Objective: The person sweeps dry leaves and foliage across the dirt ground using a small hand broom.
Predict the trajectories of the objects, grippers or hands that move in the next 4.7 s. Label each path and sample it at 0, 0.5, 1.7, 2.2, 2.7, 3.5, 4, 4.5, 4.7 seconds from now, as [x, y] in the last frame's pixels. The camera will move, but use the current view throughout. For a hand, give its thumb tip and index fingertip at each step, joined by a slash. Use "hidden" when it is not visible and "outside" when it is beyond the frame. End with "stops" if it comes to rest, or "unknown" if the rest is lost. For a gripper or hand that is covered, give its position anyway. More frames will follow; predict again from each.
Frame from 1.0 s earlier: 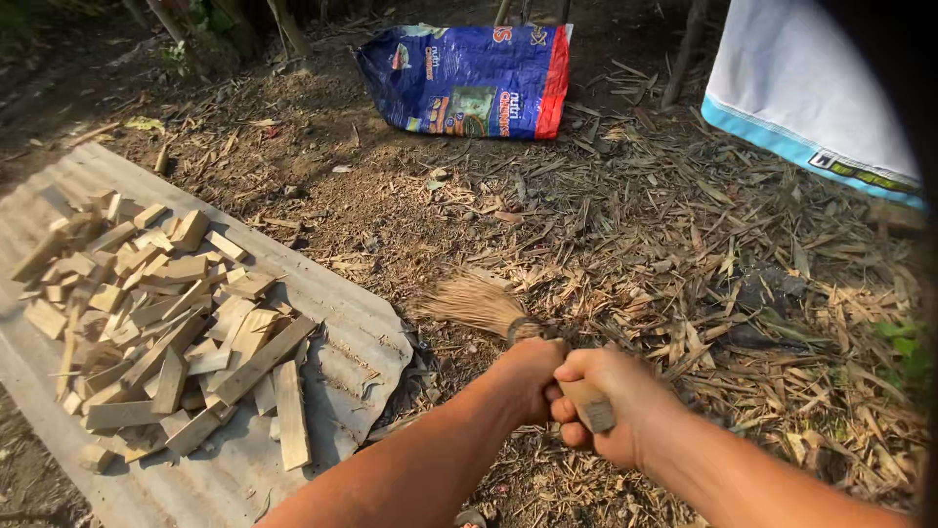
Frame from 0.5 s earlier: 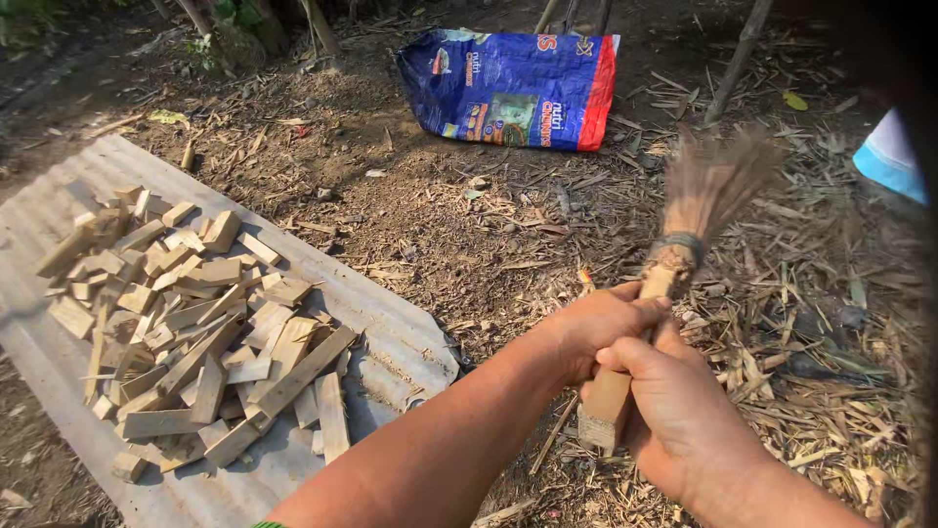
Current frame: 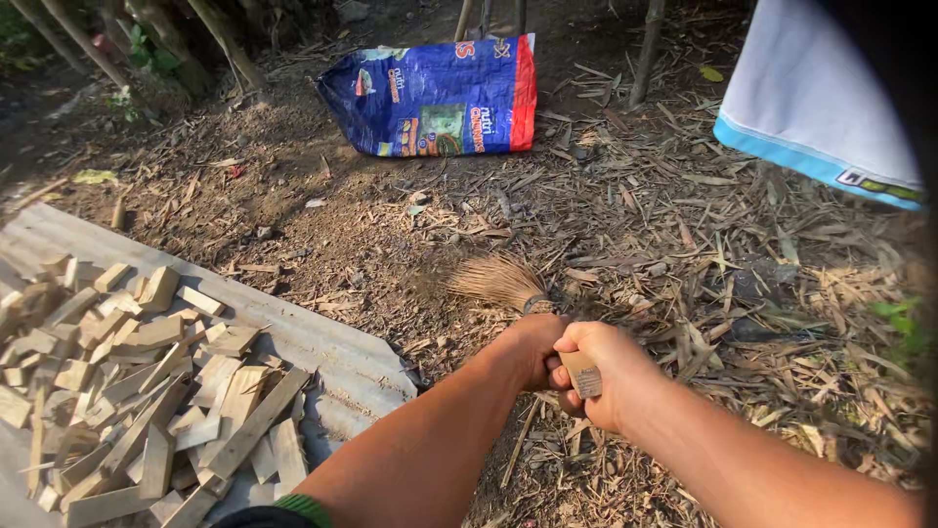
stick hand broom with wooden handle: [536, 307] [541, 211] [391, 176] [566, 151] [515, 104] [423, 79] [413, 105] [488, 80] [459, 133]
blue feed sack with red edge: [434, 98] [434, 98] [434, 98] [434, 98] [434, 98] [370, 61] [252, 58] stops
left hand: [577, 328]/[577, 339] [527, 241]/[543, 243] [433, 188]/[444, 202] [563, 178]/[565, 194] [556, 131]/[569, 144] [452, 103]/[458, 101] [450, 131]/[440, 135] [497, 117]/[504, 125] [499, 162]/[508, 175]
right hand: [554, 346]/[556, 349] [503, 293]/[510, 253] [412, 204]/[421, 204] [508, 192]/[521, 189] [501, 141]/[512, 144] [423, 92]/[426, 90] [429, 107]/[430, 108] [450, 126]/[482, 115] [465, 162]/[473, 159]

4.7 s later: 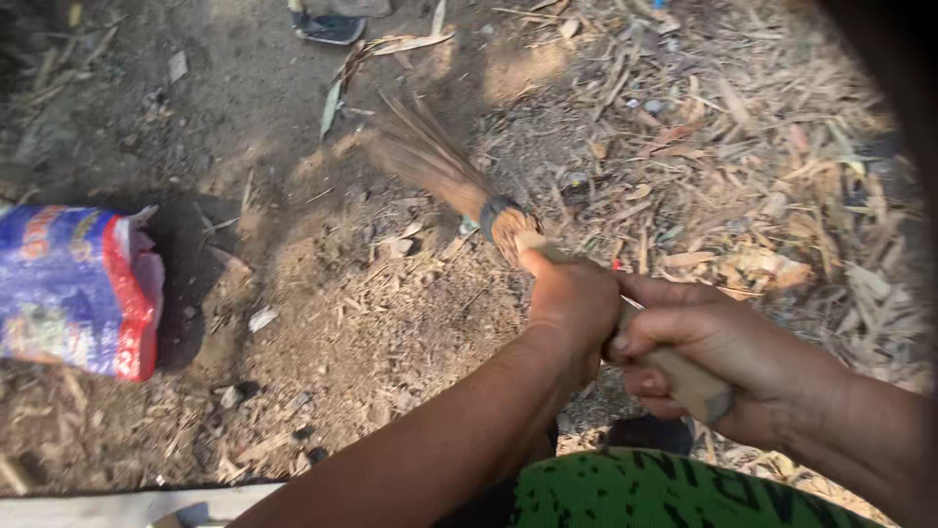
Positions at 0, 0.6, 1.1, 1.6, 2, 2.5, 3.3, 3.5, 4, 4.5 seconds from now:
stick hand broom with wooden handle: [510, 227] [715, 15] [490, 98] [446, 52] [638, 65] [653, 69] outside outside outside outside
left hand: [593, 239]/[606, 244] [716, 86]/[732, 94] [567, 134]/[578, 145] [516, 119]/[531, 133] [676, 123]/[694, 143] [671, 125]/[688, 141] [648, 36]/[665, 52] [567, 16]/[587, 17] outside outside
right hand: [634, 350]/[593, 293] [704, 166]/[692, 108] [532, 152]/[530, 148] [458, 124]/[454, 110] [615, 127]/[623, 111] [649, 138]/[653, 141] [556, 102]/[600, 57] [524, 29]/[528, 11] outside outside

